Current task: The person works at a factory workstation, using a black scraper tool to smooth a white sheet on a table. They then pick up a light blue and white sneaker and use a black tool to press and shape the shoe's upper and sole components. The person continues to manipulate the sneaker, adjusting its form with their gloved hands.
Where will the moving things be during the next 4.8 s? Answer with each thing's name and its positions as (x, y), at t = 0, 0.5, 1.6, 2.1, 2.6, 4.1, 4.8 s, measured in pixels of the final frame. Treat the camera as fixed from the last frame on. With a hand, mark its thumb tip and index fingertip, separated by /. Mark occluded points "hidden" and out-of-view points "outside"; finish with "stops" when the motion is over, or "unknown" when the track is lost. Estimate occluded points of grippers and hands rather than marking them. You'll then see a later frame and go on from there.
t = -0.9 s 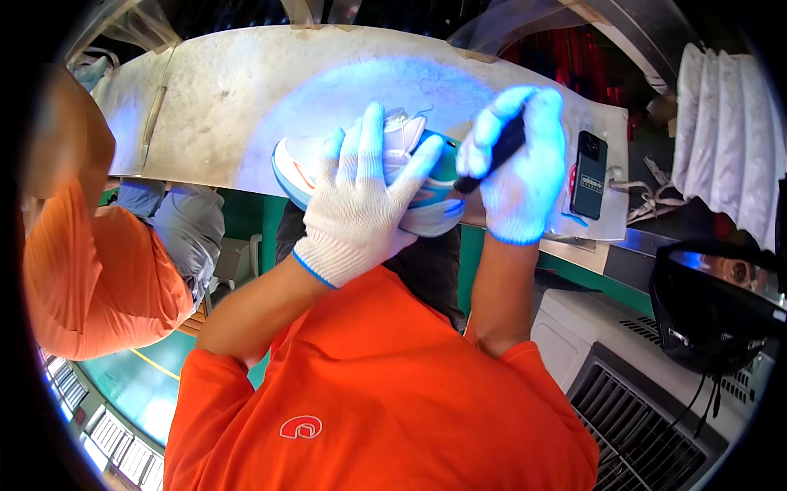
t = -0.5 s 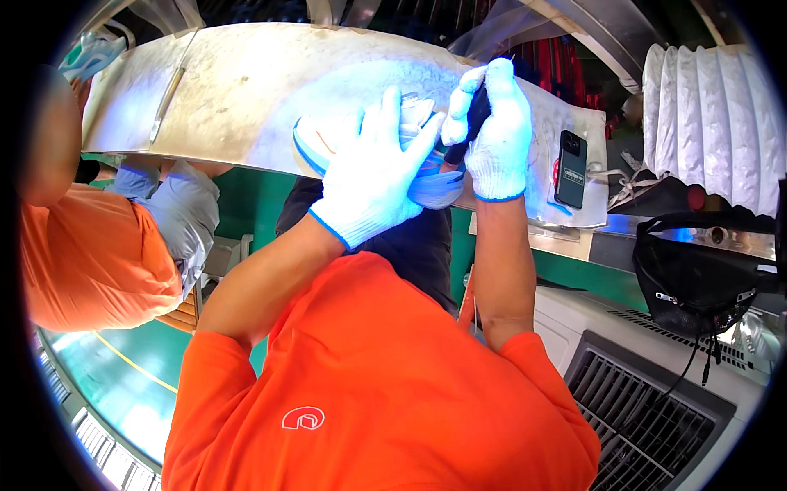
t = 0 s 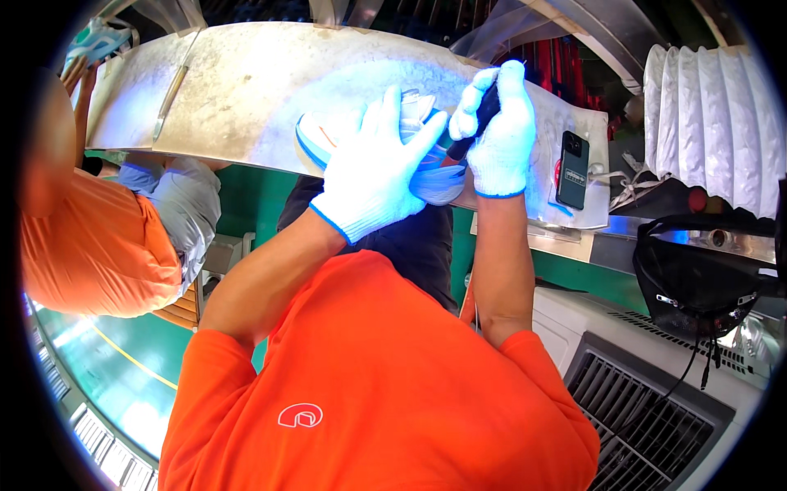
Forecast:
light blue and white sneaker: (384, 147) (383, 144) (391, 146) (396, 151) (396, 149) (387, 163) (390, 164)
black-handled scraper tool: (476, 125) (477, 124) (525, 142) (488, 200) (489, 155) (451, 199) (445, 208)
left hand: (414, 184)/(446, 112) (418, 192)/(439, 128) (405, 190)/(425, 141) (400, 191)/(418, 137) (405, 199)/(417, 136) (397, 197)/(426, 154) (409, 193)/(430, 155)
right hand: (521, 69)/(481, 78) (527, 72)/(488, 81) (588, 103)/(558, 103) (519, 154)/(501, 153) (542, 139)/(519, 138) (477, 144)/(464, 148) (490, 160)/(473, 161)

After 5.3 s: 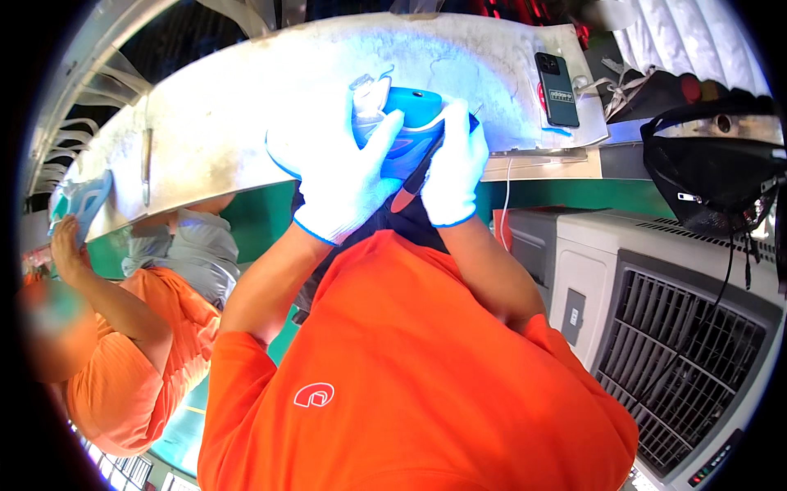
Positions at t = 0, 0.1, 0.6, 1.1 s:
black-handled scraper tool: (427, 162) (440, 154) (452, 86) (486, 88)
right hand: (463, 103)/(437, 108) (478, 101)/(448, 109) (518, 29)/(471, 37) (500, 26)/(481, 35)

